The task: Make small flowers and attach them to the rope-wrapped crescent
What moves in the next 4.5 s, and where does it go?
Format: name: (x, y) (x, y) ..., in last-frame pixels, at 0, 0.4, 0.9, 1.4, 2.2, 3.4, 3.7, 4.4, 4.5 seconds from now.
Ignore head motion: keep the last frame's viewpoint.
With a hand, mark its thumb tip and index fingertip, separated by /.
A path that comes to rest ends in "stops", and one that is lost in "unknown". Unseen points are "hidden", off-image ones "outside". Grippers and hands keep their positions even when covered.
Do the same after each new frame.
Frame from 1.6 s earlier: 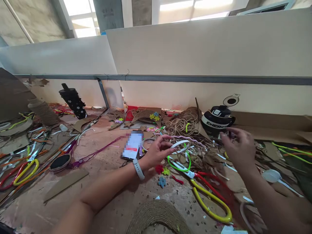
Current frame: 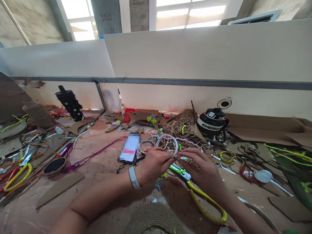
thin white tape roll: (167, 147) (168, 147) (169, 149) (169, 148) (173, 154) hidden hidden (145, 195) (145, 194)
rope-wrapped crescent: (154, 215) (154, 215) (154, 215) (154, 215) (154, 215) (154, 214) (157, 220) (161, 218) (162, 217)
left hand: (176, 159)/(175, 160) (176, 161)/(177, 159) (174, 162)/(179, 156) (173, 163)/(178, 159) (178, 163)/(180, 159) (151, 198)/(153, 193) (153, 208)/(154, 203) (161, 219)/(156, 218) (162, 218)/(157, 217)
right hand: (182, 160)/(178, 155) (185, 152)/(179, 153) (180, 158)/(178, 156) (180, 160)/(177, 155) (189, 160)/(182, 146) outside outside (172, 231)/outside (173, 232)/outside

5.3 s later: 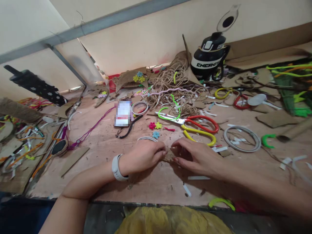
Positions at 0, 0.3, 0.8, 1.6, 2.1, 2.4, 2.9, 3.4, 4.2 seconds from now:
thin white tape roll: (147, 142) (148, 141) (148, 141) (149, 140) (148, 141) (148, 139) (148, 138) (147, 138) (145, 137)
rope-wrapped crescent: (167, 156) (165, 158) (166, 158) (165, 158) (166, 158) (165, 158) (165, 156) (164, 158) (159, 151)
left hand: (165, 152)/(162, 156) (165, 151)/(161, 153) (166, 150)/(160, 151) (167, 149)/(161, 149) (167, 148)/(162, 146) (167, 148)/(162, 143) (166, 146)/(163, 144) (163, 149)/(162, 143) (161, 147)/(160, 141)
right hand: (176, 158)/(174, 152) (174, 153)/(174, 155) (173, 151)/(174, 153) (173, 151)/(175, 151) (173, 150)/(175, 152) (173, 151)/(175, 152) (169, 148)/(174, 150) (167, 150)/(175, 150) (170, 155)/(170, 145)

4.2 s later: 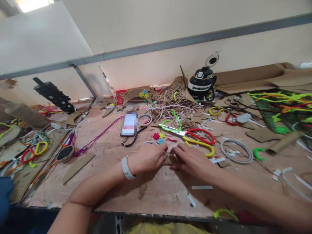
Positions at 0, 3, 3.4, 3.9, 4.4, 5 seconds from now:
thin white tape roll: (150, 146) (149, 144) (148, 144) (147, 142) (147, 139) (147, 138)
rope-wrapped crescent: (163, 160) (158, 165) (158, 165) (158, 165) (158, 165) (151, 162)
large red and yellow scissors: (191, 136) hidden hidden hidden (199, 142) (202, 140)
left hand: (165, 156)/(164, 151) (161, 149)/(162, 150) (162, 150)/(161, 151) (157, 140)/(157, 140) (154, 138)/(154, 136) (155, 140)/(156, 139)

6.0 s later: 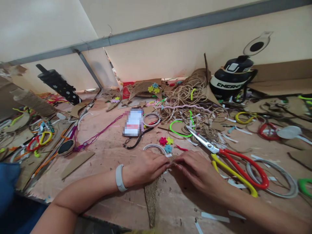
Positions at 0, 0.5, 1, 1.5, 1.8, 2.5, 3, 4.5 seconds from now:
thin white tape roll: (155, 152) (152, 154) (150, 161) (146, 157) (142, 157) (120, 156) stops
rope-wrapped crescent: (154, 179) (155, 179) (158, 175) (154, 172) (153, 171) (153, 170) (163, 165) (165, 177)
small blue flower: (168, 148) (168, 148) (168, 148) (168, 148) (168, 148) (168, 147) (176, 150) (179, 156)
left hand: (170, 166)/(168, 165) (170, 165)/(169, 162) (165, 173)/(165, 172) (154, 170)/(158, 158) (148, 169)/(153, 160) (139, 177)/(142, 166) (163, 178)/(167, 165) (175, 162)/(172, 171)
right hand: (178, 166)/(173, 162) (181, 160)/(181, 166) (180, 174)/(183, 181) (178, 166)/(182, 175) (179, 165)/(181, 172) (170, 149)/(172, 149) (178, 151)/(184, 155) (179, 161)/(181, 175)

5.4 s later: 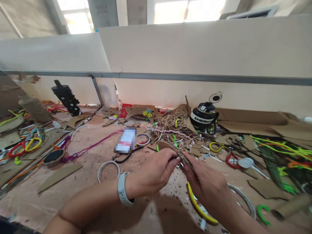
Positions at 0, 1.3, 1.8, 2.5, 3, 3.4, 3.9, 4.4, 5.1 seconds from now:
left hand: (179, 161)/(180, 163) (177, 161)/(175, 165) (175, 162)/(174, 165) (177, 163)/(177, 166) (178, 166)/(178, 169) stops
right hand: (184, 168)/(179, 152) (180, 168)/(176, 151) (180, 168)/(176, 152) (185, 172)/(177, 160) (185, 168)/(182, 171) (185, 168)/(186, 177) (185, 168)/(188, 180) stops

